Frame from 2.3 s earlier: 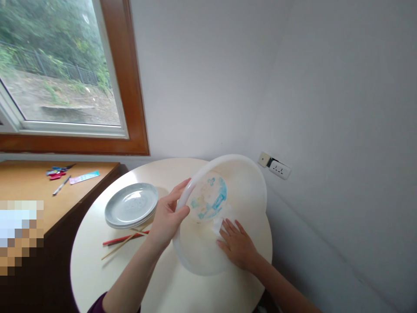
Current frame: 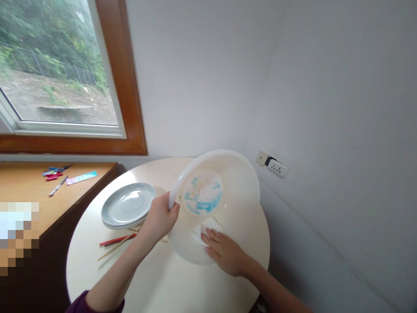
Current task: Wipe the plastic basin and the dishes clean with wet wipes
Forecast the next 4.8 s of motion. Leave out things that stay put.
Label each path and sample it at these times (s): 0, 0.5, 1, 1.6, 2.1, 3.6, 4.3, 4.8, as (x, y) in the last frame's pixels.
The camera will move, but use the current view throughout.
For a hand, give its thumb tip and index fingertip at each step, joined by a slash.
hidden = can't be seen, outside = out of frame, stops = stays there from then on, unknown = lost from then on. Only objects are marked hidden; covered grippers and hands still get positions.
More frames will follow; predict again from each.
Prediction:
white plastic basin with blue print: (214, 206) (217, 204) (223, 208) (218, 206) (220, 211) (201, 176) (193, 164) (220, 182)
white wet wipe: (210, 227) (207, 222) (238, 200) (230, 218) (213, 205) (210, 228) (220, 245) (274, 205)
left hand: (176, 204)/(177, 207) (184, 219)/(181, 215) (178, 210)/(174, 187) (176, 204)/(174, 178) (178, 212)/(182, 185) (176, 213)/(168, 197) (168, 192)/(159, 179) (184, 206)/(172, 190)
right hand: (207, 246)/(201, 234) (205, 239)/(202, 228) (247, 209)/(236, 200) (245, 228)/(233, 217) (217, 206)/(209, 198) (219, 211)/(211, 214) (227, 229)/(219, 231) (251, 207)/(258, 198)

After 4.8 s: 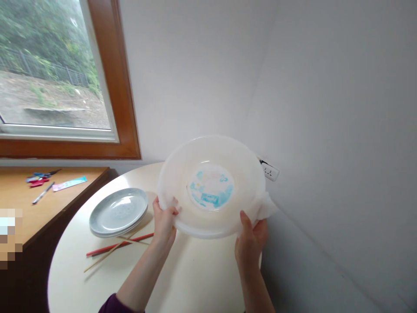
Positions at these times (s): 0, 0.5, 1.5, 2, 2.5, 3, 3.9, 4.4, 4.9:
white plastic basin with blue print: (212, 186) (222, 188) (199, 203) (187, 180) (189, 169) (220, 163) (194, 171) (198, 186) (197, 190)
white wet wipe: (263, 208) (247, 186) (234, 159) (223, 176) (210, 197) (193, 224) (210, 260) (218, 212) (228, 148)
left hand: (176, 211)/(165, 195) (200, 216)/(202, 209) (144, 205)/(153, 222) (130, 195)/(147, 187) (141, 201)/(163, 203) (173, 214)/(183, 214) (156, 187)/(168, 200) (160, 184)/(174, 201) (165, 195)/(166, 219)
right hand: (242, 210)/(249, 201) (225, 193)/(225, 188) (237, 164)/(232, 168) (237, 182)/(221, 180) (221, 201)/(218, 192) (193, 213)/(186, 205) (207, 250)/(208, 267) (202, 227)/(197, 220) (227, 158)/(222, 154)

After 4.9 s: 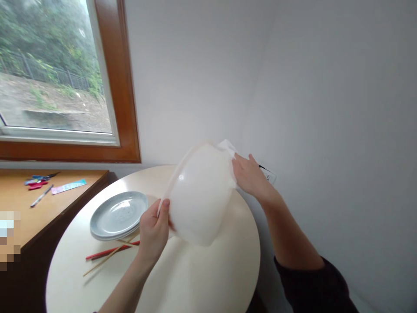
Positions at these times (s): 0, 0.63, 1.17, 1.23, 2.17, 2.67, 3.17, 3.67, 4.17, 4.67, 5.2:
white plastic basin with blue print: (199, 193) (191, 188) (185, 184) (183, 184) (179, 196) (192, 204) (190, 201) (170, 187) (164, 187) (172, 190) (170, 191)
white wet wipe: (227, 153) (246, 196) (231, 224) (226, 227) (218, 191) (213, 170) (195, 215) (229, 194) (213, 247) (223, 243) (213, 253)
left hand: (168, 197)/(168, 221) (143, 196)/(156, 196) (141, 206)/(152, 199) (141, 207)/(152, 200) (137, 207)/(150, 204) (144, 208)/(157, 207) (140, 202)/(153, 206) (120, 203)/(133, 198) (116, 206)/(129, 197) (121, 207)/(132, 204) (120, 209)/(131, 206)
right hand: (227, 163)/(222, 159) (240, 188)/(231, 189) (215, 227)/(221, 211) (209, 231)/(216, 213) unknown

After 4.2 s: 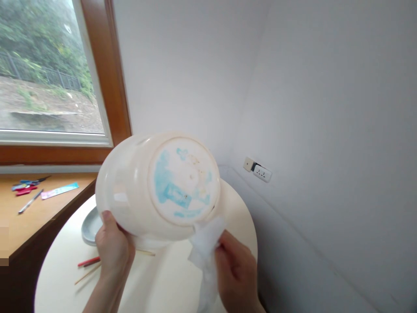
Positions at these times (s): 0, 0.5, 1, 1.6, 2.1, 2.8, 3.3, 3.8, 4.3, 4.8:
white plastic basin with blue print: (158, 189) (166, 191) (163, 193) (162, 191) (157, 185) (157, 183) (156, 181) stops
white wet wipe: (206, 249) (217, 244) (207, 254) (230, 244) (235, 241) (234, 243) (229, 245) (227, 246) stops
left hand: (106, 210)/(120, 200) (112, 210)/(124, 207) (110, 213)/(122, 209) (109, 211)/(121, 207) (104, 208)/(113, 203) (100, 208)/(112, 200) (98, 207)/(111, 201) (101, 206)/(114, 203) stops
right hand: (218, 244)/(202, 251) (225, 225)/(224, 204) (217, 236)/(215, 211) (221, 215)/(221, 216) (218, 212)/(230, 218) (218, 213)/(230, 219) (214, 217)/(225, 223) (218, 217)/(220, 224) (223, 220)/(224, 224) (222, 226)/(223, 225)

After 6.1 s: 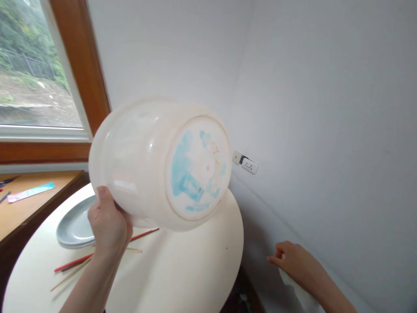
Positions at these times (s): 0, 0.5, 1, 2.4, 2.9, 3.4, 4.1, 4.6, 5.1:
white plastic basin with blue print: (160, 163) (172, 164) (173, 169) (171, 173) (173, 175) (174, 177) (167, 170) (172, 180) (171, 182)
white wet wipe: (293, 286) (279, 266) (252, 203) (218, 184) (217, 208) (219, 175) (238, 207) (206, 168) (210, 156)
left hand: (101, 185)/(115, 181) (120, 181)/(131, 177) (120, 187)/(130, 183) (118, 191)/(133, 188) unknown
right hand: (271, 254)/(275, 261) (268, 231)/(267, 234) (261, 204)/(257, 192) (221, 195)/(212, 187) (223, 184)/(215, 177) (227, 164)/(223, 152) (242, 179)/(232, 170) (211, 160)/(209, 155) (209, 165)/(203, 148)

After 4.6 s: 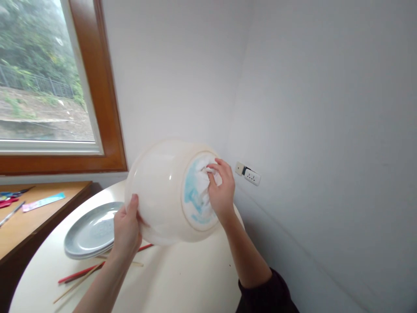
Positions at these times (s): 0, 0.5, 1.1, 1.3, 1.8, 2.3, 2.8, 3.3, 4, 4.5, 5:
white plastic basin with blue print: (173, 191) (172, 194) (168, 193) (171, 194) (160, 187) (143, 178) (145, 183) (147, 182) (150, 186) (154, 188) (161, 191)
white wet wipe: (206, 180) (209, 168) (176, 234) (181, 204) (216, 168) (185, 231) (224, 226) (215, 202) (211, 198) (187, 215) (227, 193)
left hand: (136, 193)/(143, 196) (134, 198)/(143, 203) (124, 195)/(133, 202) (126, 196)/(136, 204) (106, 201)/(117, 199) (93, 203)/(104, 198) (94, 203)/(106, 199) (94, 202)/(106, 196) (97, 205)/(108, 199) (107, 206)/(117, 198) (108, 208)/(120, 198)
right hand: (211, 171)/(209, 166) (209, 176)/(203, 160) (189, 231)/(171, 225) (193, 200)/(177, 191) (226, 174)/(214, 168) (191, 220)/(182, 220) (223, 210)/(223, 210) (213, 201)/(213, 195) (214, 197)/(209, 194) (192, 214)/(186, 212) (233, 186)/(235, 183)

